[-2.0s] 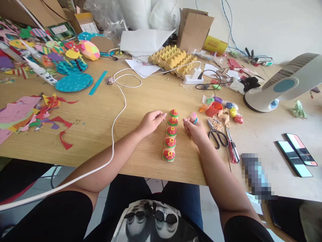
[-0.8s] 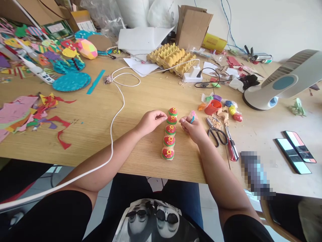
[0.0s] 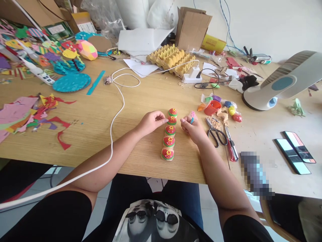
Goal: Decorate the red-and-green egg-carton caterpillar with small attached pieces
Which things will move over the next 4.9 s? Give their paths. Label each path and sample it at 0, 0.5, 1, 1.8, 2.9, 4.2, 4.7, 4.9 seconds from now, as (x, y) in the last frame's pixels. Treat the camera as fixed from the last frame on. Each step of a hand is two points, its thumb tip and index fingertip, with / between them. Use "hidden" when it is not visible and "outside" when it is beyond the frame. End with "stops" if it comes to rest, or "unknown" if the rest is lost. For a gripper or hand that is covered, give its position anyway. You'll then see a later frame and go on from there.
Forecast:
thin blue craft tool: (192, 120) (192, 120) (192, 120) hidden (190, 120) (185, 120) stops

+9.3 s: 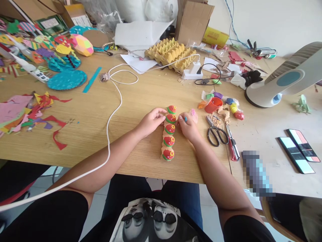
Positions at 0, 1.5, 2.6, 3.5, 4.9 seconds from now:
right hand: (177, 114)/(179, 122) (179, 114)/(179, 122) (172, 118)/(178, 124) (169, 121)/(177, 125) (171, 120)/(179, 124)

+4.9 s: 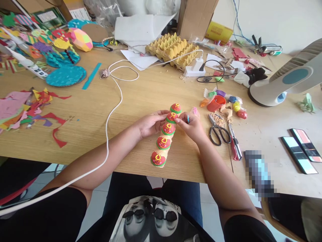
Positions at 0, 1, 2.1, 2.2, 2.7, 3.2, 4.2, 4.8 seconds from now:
right hand: (173, 119)/(180, 123) (191, 108)/(187, 118) (181, 113)/(183, 117) stops

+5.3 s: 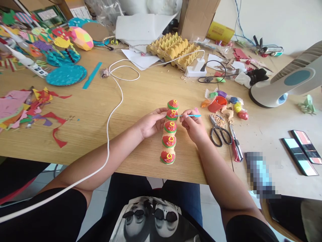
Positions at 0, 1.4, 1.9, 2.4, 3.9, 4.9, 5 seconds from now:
right hand: (183, 113)/(183, 118) (178, 116)/(179, 119) (178, 115)/(179, 119) (186, 113)/(188, 118) (180, 121)/(181, 124) (176, 121)/(179, 124) (179, 120)/(181, 124)

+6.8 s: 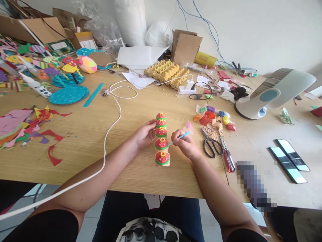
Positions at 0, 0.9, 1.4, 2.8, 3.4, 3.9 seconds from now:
red-and-green egg-carton caterpillar: (162, 136) (163, 140) (165, 142) stops
thin blue craft tool: (181, 136) (186, 129) (178, 133) (180, 131) (180, 140) (181, 141)
left hand: (157, 124)/(158, 121) (160, 126)/(160, 123) (162, 135)/(164, 125) (168, 135)/(168, 134) (172, 141)/(172, 136) (169, 135)/(168, 135)
right hand: (173, 140)/(175, 141) (181, 127)/(183, 131) (171, 133)/(173, 136) (177, 131)/(171, 131) (180, 131)/(169, 122) (180, 132)/(169, 122)

